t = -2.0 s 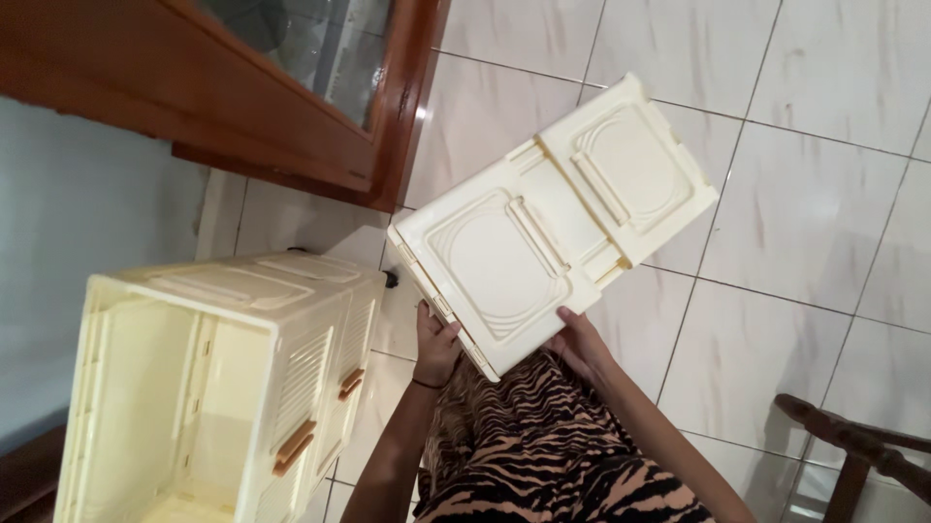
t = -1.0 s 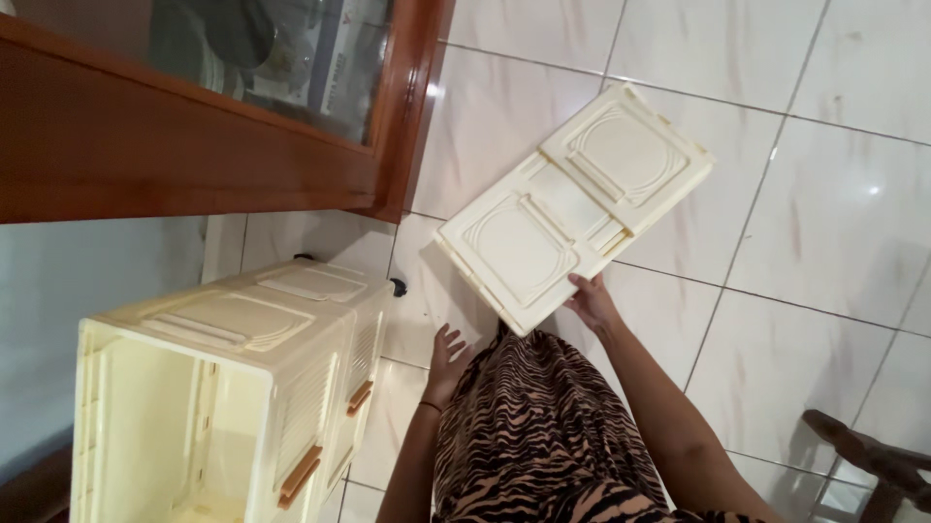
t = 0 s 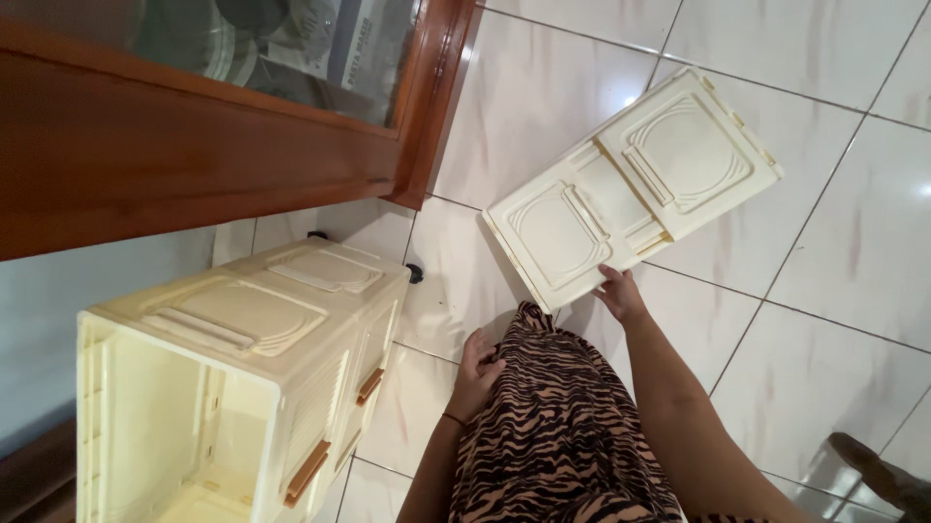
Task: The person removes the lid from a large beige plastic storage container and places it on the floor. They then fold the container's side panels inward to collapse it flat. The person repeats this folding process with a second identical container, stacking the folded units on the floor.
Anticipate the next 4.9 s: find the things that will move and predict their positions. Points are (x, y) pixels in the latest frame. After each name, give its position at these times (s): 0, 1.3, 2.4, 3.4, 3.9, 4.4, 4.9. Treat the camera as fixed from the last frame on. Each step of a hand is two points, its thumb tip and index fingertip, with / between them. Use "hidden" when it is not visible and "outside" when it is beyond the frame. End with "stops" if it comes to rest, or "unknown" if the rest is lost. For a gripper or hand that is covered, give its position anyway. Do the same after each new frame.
folded beige plastic storage container: (631, 192) (617, 248) stops
beige collapsible container with brown handles: (201, 407) (201, 407) outside (254, 507) (238, 489) (244, 498) (254, 491)
left hand: (502, 362)/(480, 329) (495, 390)/(480, 354) (358, 515)/(317, 516) (347, 491)/(308, 500) (390, 440)/(365, 420) (439, 421)/(436, 410) (435, 406)/(427, 395)
right hand: (598, 257)/(605, 250) (537, 303)/(523, 288) (372, 449)/(344, 434) (408, 448)/(397, 440) (439, 437)/(416, 418) (440, 434)/(429, 408) (454, 426)/(428, 402)

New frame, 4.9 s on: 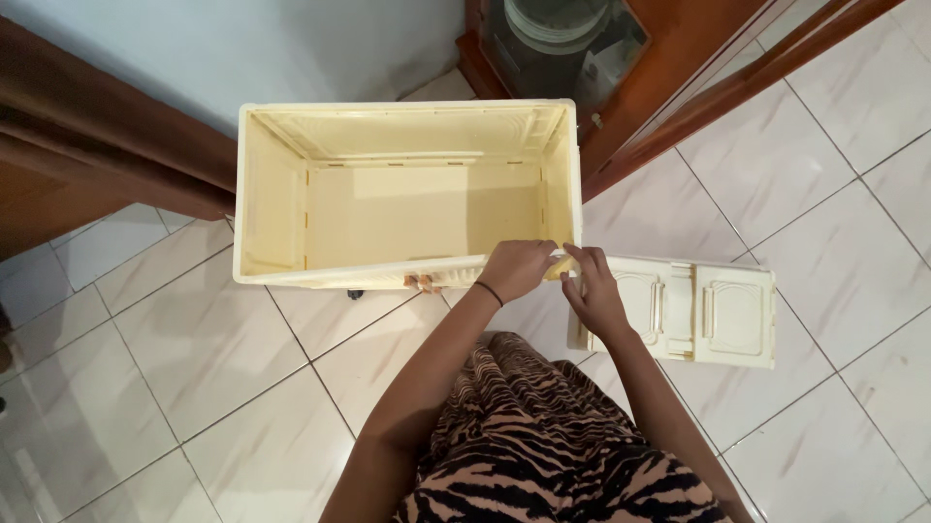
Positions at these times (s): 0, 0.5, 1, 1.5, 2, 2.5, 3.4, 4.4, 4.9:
beige collapsible container with brown handles: (409, 200) (417, 188) (427, 186) (438, 172) (445, 181) (453, 185) (491, 192) (504, 194) (509, 196)
left hand: (556, 259)/(551, 252) (505, 248)/(500, 217) (263, 251)/(266, 237) (274, 264)/(280, 257) (318, 316)/(319, 299) (320, 342)/(311, 320) (363, 302)/(322, 286) (358, 287)/(329, 277) (357, 284)/(326, 274)
right hand: (564, 276)/(568, 244) (585, 263)/(606, 223) (527, 268)/(525, 245) (543, 236)/(536, 225) (565, 200)/(556, 193) (512, 229)/(500, 194) (398, 367)/(389, 355) (391, 261)/(378, 249) (395, 232)/(371, 214)

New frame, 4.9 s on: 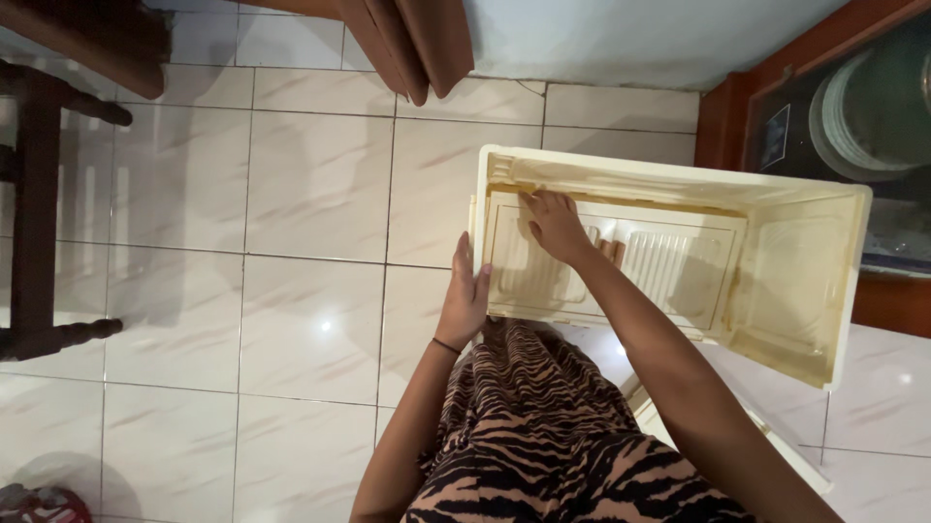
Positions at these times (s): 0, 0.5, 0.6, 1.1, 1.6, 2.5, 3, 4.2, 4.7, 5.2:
beige collapsible container with brown handles: (655, 261) (649, 259) (649, 260) (647, 261) (657, 275) (650, 276) (654, 281) (647, 267) (626, 263) (626, 260)
left hand: (488, 267)/(462, 235) (477, 262)/(454, 230) (474, 262)/(453, 230) (471, 264)/(450, 232) (489, 233)/(475, 180) (500, 207)/(491, 160) (496, 199)/(485, 157) (602, 205)/(610, 172) (706, 214)/(723, 181) (819, 204)/(821, 192)
right hand: (531, 224)/(523, 193) (540, 245)/(524, 213) (538, 250)/(524, 220) (536, 251)/(527, 235) (498, 192)/(503, 162) (501, 181)/(509, 172) (500, 204)/(504, 197) (684, 209)/(702, 183) (820, 221)/(848, 195) (837, 220)/(852, 195)

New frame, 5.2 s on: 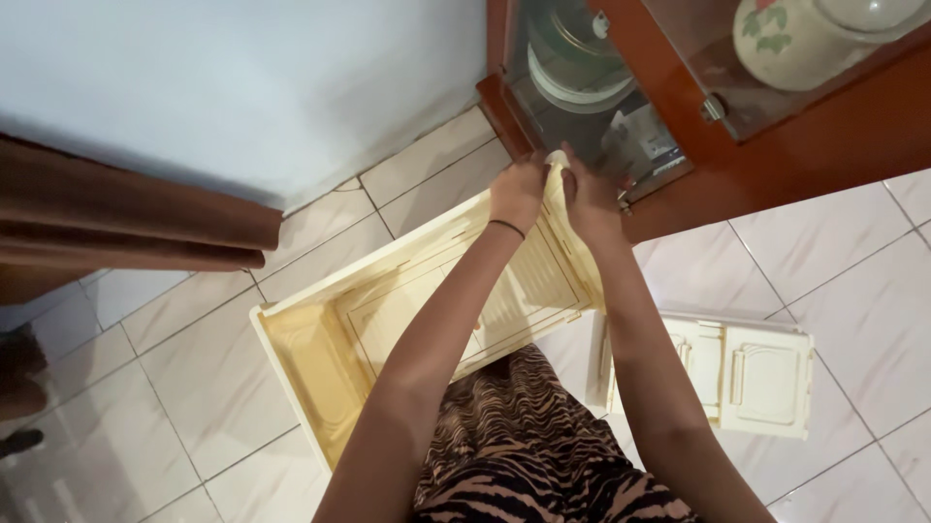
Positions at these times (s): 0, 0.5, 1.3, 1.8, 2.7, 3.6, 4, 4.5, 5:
beige collapsible container with brown handles: (444, 301) (446, 300) (458, 290) (461, 296) (466, 291) (463, 305) (464, 303) (458, 304) (455, 304)
left hand: (547, 168)/(545, 156) (553, 167)/(544, 165) (542, 273)/(541, 245) (536, 310)/(547, 286) (486, 322)/(491, 286) (459, 376)/(456, 339) (458, 378)/(456, 341) (468, 382)/(453, 341) (440, 366)/(451, 334)
right hand: (565, 173)/(565, 146) (570, 170)/(563, 138) (577, 154)/(570, 126) (570, 157)/(561, 129) (553, 220)/(545, 165) (490, 296)/(482, 254) (485, 308)/(476, 275) (548, 273)/(563, 238) (556, 281)/(580, 242)

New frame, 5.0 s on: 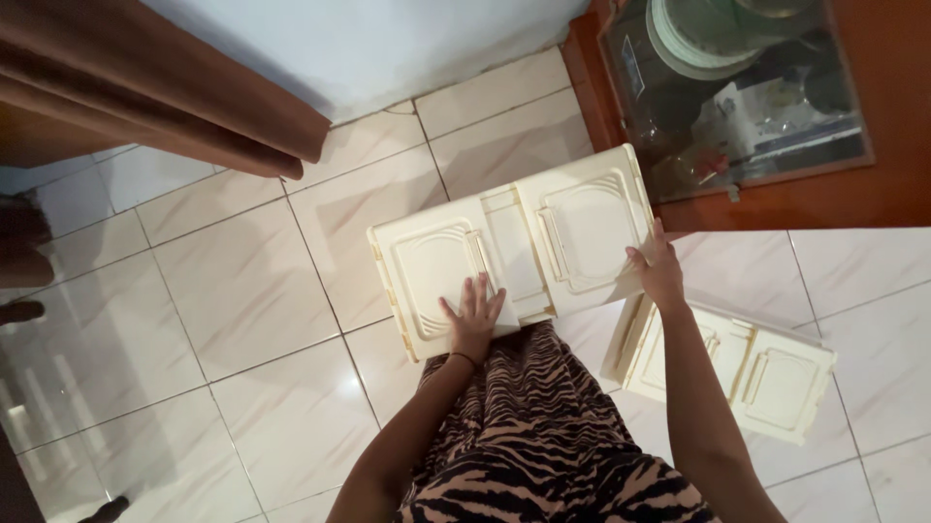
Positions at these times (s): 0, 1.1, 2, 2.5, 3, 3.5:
beige collapsible container with brown handles: (512, 253) (431, 228) (438, 233) (436, 231) (429, 234) (429, 234)
left hand: (484, 313)/(503, 283) (384, 315)/(395, 261) (574, 328)/(551, 268) (573, 328)/(554, 268) (573, 329)/(554, 271) (561, 319)/(550, 279)
right hand: (626, 247)/(660, 211) (545, 301)/(590, 278) (571, 297)/(575, 284) (575, 297)/(574, 280) (579, 307)/(576, 292) (572, 316)/(574, 297)

